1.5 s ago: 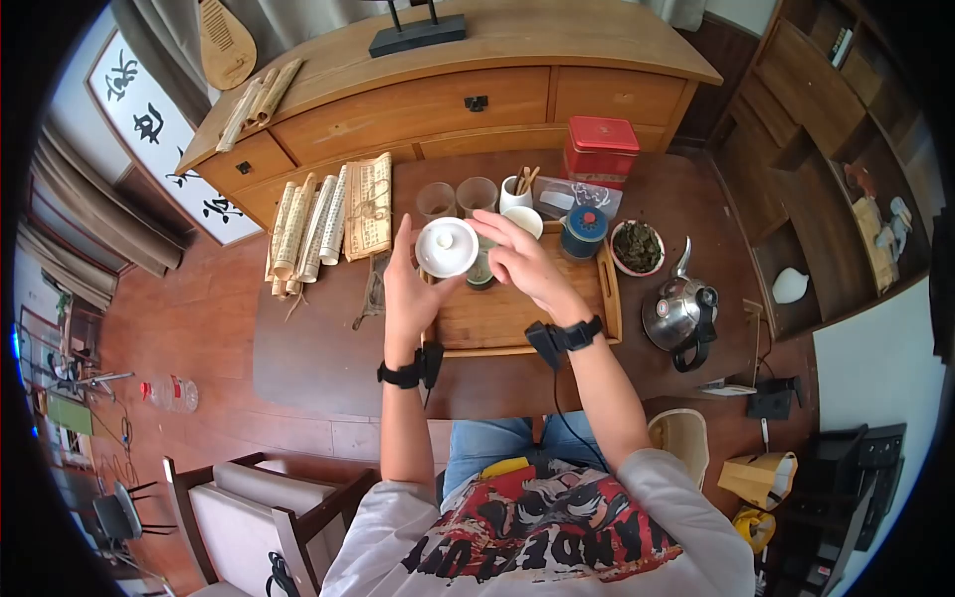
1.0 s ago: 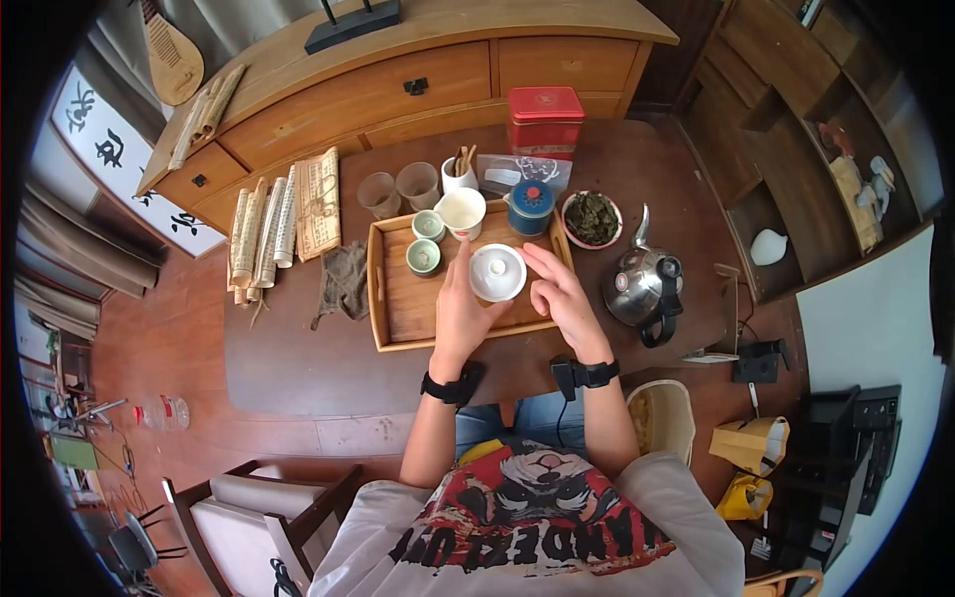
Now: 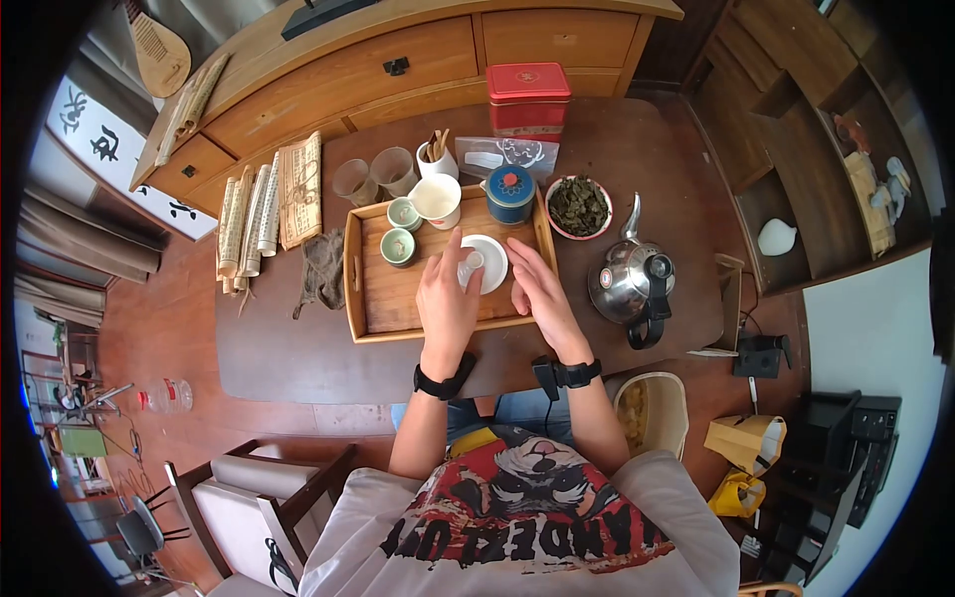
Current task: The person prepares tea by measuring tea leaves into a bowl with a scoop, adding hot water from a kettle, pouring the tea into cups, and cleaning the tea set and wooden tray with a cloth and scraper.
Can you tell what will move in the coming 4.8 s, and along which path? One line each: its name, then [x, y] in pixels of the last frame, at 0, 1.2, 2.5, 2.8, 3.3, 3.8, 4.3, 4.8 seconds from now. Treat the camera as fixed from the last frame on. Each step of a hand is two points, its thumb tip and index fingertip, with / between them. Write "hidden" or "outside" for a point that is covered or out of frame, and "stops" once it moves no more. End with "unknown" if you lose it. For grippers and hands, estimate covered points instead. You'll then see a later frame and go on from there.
white porcelain gaiwan lid: [472, 266] [428, 298] stops
bamboo tea tongs: [439, 145] [439, 145] [431, 150] [422, 153] [425, 138] [420, 192] [485, 256] [535, 281]
left hand: [476, 272]/[456, 228] [426, 298]/[420, 272] [422, 281]/[413, 262] [415, 277]/[408, 258] [411, 273]/[405, 253] [397, 253]/[368, 221] [444, 267]/[454, 266] [488, 292]/[490, 279]
right hand: [515, 265]/[510, 241] [436, 318]/[431, 283] [433, 155]/[435, 139] [420, 158]/[420, 143] [426, 115]/[434, 106] [463, 149]/[466, 147] [486, 256]/[483, 235] [538, 272]/[523, 270]

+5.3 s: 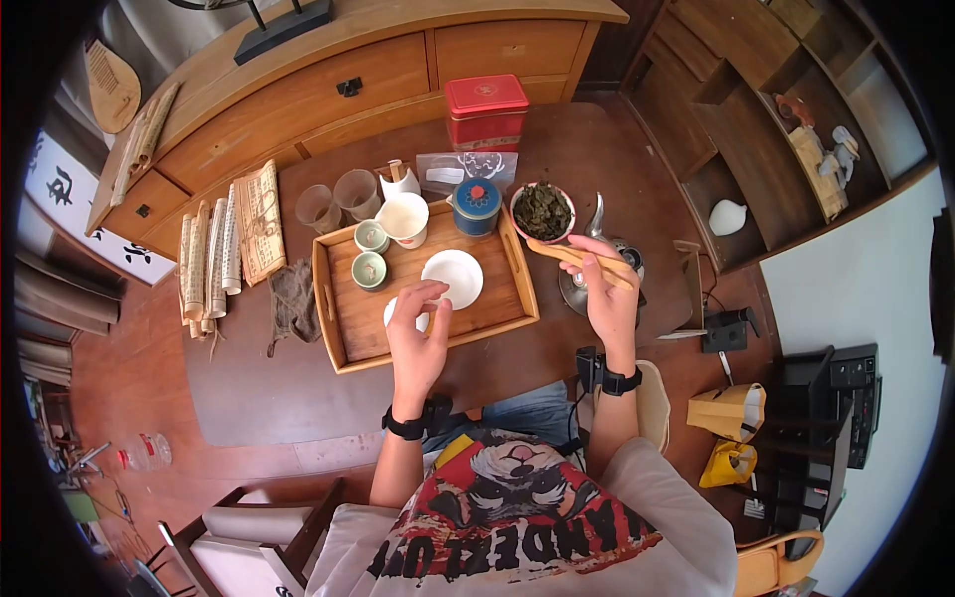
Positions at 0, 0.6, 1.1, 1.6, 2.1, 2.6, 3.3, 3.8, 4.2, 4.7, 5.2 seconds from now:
white porcelain gaiwan bowl: [452, 279] [452, 279] [452, 279] [452, 279] [452, 279] [456, 280] [493, 267] [497, 271] [493, 273] [496, 275] [488, 274]
bamboo tea tongs: [579, 260] [528, 281] [547, 272] [558, 238] [558, 229] [575, 223] [597, 229] [546, 273] [546, 278] [535, 275] [535, 276]
left hand: [444, 302]/[445, 287] [439, 300]/[440, 284] [434, 297]/[435, 283] [431, 295]/[430, 280] [456, 306]/[425, 265] [467, 305]/[430, 248] [510, 289]/[450, 225] [516, 296]/[443, 230] stops
right hand: [584, 252]/[572, 238] [514, 271]/[506, 272] [528, 267]/[525, 250] [547, 223]/[546, 207] [547, 214]/[551, 213] [571, 201]/[569, 211] [612, 206]/[592, 209] [544, 248]/[529, 255] [535, 266]/[530, 263] [523, 262]/[519, 260] [523, 261]/[523, 264]

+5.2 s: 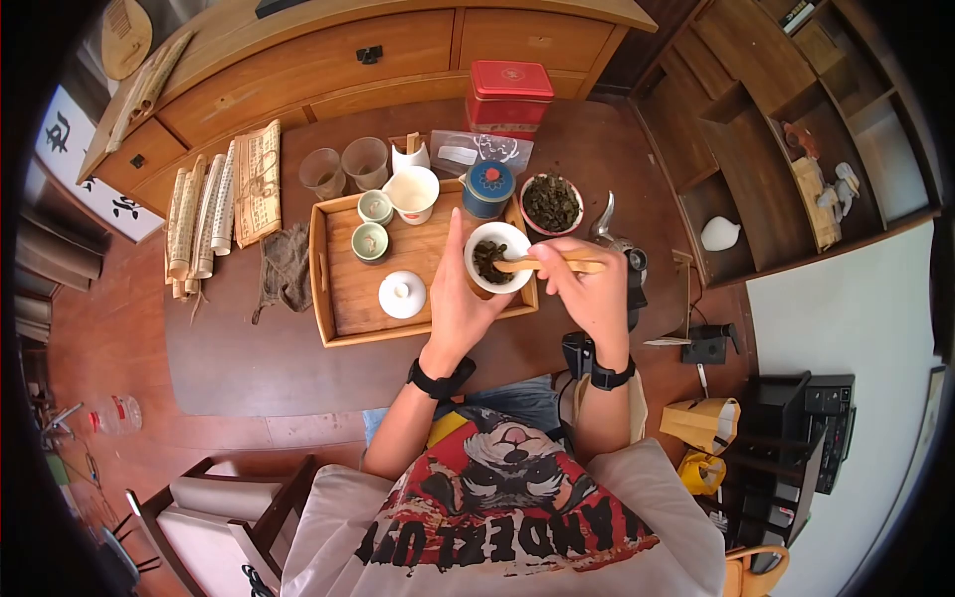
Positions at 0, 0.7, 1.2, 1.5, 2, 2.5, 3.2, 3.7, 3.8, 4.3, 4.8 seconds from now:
bamboo tea tongs: [548, 264] [575, 203] [563, 195] [575, 202] [598, 199] [611, 211] [565, 271] [576, 271] [570, 277] [612, 230] [575, 208]
right hand: [538, 248]/[536, 251] [567, 184]/[566, 179] [555, 174]/[568, 174] [568, 183]/[572, 194] [599, 178]/[591, 190] [618, 191]/[606, 195] [553, 261]/[546, 248] [573, 252]/[560, 250] [563, 260]/[553, 259] [610, 212]/[607, 201] [564, 189]/[565, 192]

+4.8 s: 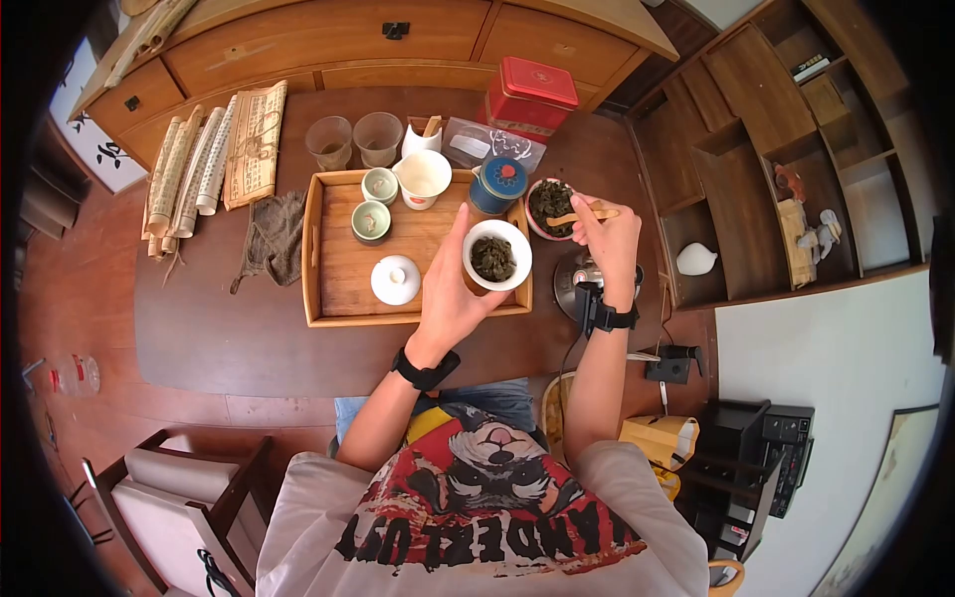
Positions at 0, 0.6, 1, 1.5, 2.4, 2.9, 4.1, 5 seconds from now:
white porcelain gaiwan bowl: [497, 255] [497, 253] [506, 251] [514, 255] [509, 259] [503, 256] [473, 249] [471, 249]
bamboo tea tongs: [582, 216] [588, 212] [605, 209] [557, 267] [572, 266] [564, 274] [537, 262] [466, 256]
left hand: [508, 285]/[462, 203] [508, 285]/[462, 202] [514, 281]/[474, 197] [521, 284]/[483, 200] [519, 290]/[476, 205] [513, 285]/[462, 205] [483, 280]/[448, 205] [291, 272]/[273, 276]
right hand: [575, 197]/[574, 200] [583, 193]/[583, 210] [608, 187]/[598, 198] [549, 254]/[541, 242] [579, 253]/[562, 244] [574, 268]/[558, 260] [534, 260]/[531, 244] [461, 258]/[452, 239]

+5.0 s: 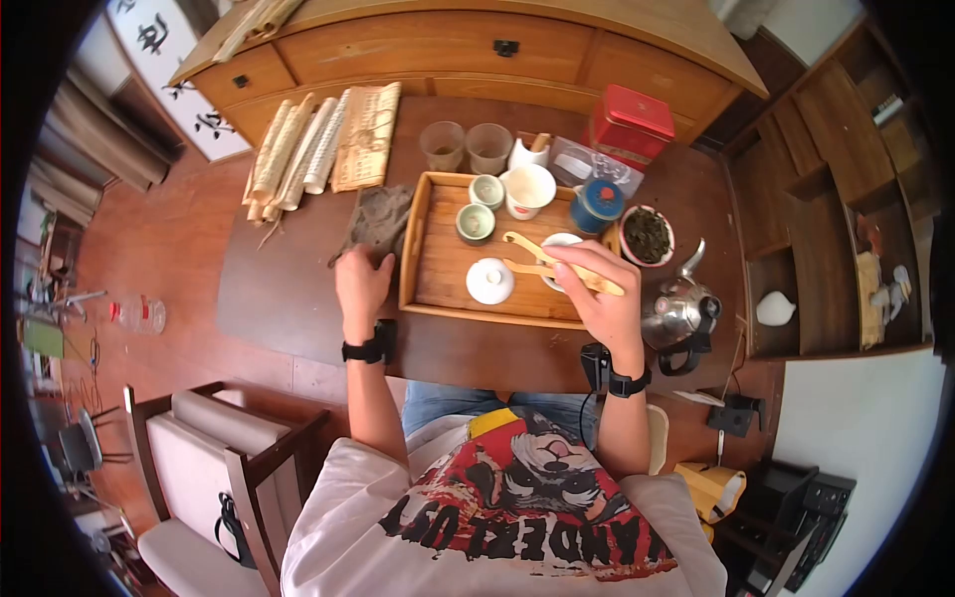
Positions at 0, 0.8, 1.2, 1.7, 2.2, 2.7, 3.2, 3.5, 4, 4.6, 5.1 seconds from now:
bamboo tea tongs: [561, 266] [396, 260] [416, 220] [560, 170] [547, 136] stops
steel gooseneck kettle: [676, 316] [676, 316] [676, 316] [676, 316] [676, 316] [676, 316] [676, 316] [676, 316] [682, 327] [702, 323] [689, 321]
left hand: [390, 259]/[372, 259] [380, 237]/[382, 231] [375, 247]/[374, 241] [367, 253]/[361, 252] [360, 251]/[344, 236] [378, 247]/[375, 249] [565, 274]/[562, 279] [679, 334]/[708, 319] [683, 312]/[715, 310] [697, 316]/[743, 305] [667, 333]/[716, 292]
right hand: [557, 265]/[552, 246] [407, 277]/[380, 260] [407, 215]/[402, 211] [544, 157]/[546, 157] [535, 135]/[537, 130] [601, 153]/[606, 129] [739, 327]/[738, 329] [715, 346]/[706, 347] [708, 350]/[672, 359] [747, 335]/[713, 345] [750, 299]/[727, 332]

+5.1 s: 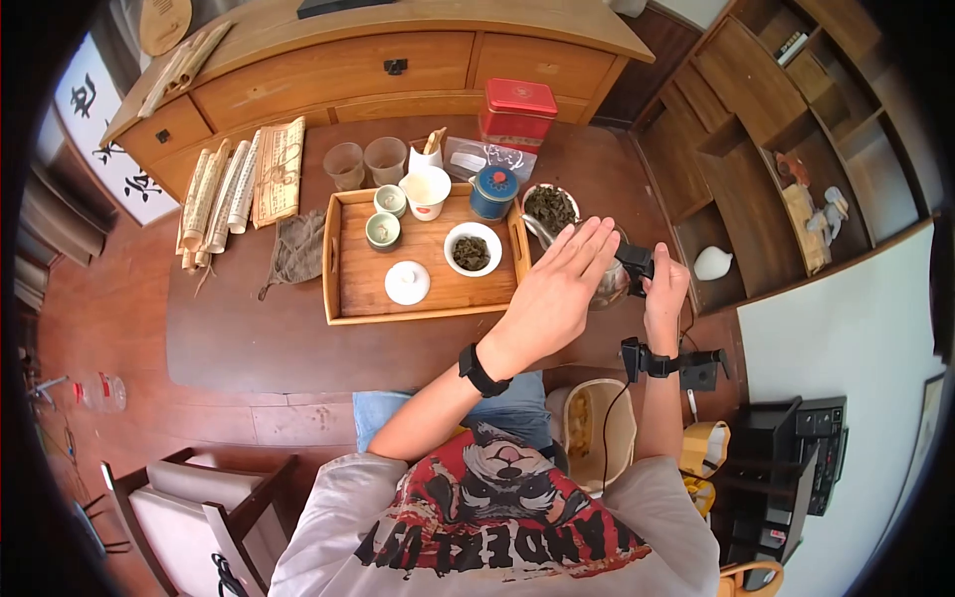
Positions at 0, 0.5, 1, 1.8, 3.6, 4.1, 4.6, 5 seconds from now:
steel gooseneck kettle: [603, 275] [590, 268] [586, 263] [582, 265] [570, 270] [570, 272] [578, 271] [579, 272]
left hand: [578, 287]/[615, 235] [556, 288]/[575, 229] [547, 286]/[560, 226] [539, 284]/[547, 227] [534, 281]/[537, 227] stops
right hand: [663, 241]/[648, 278] [639, 219]/[638, 258] [631, 210]/[638, 250] [619, 206]/[634, 247] unknown

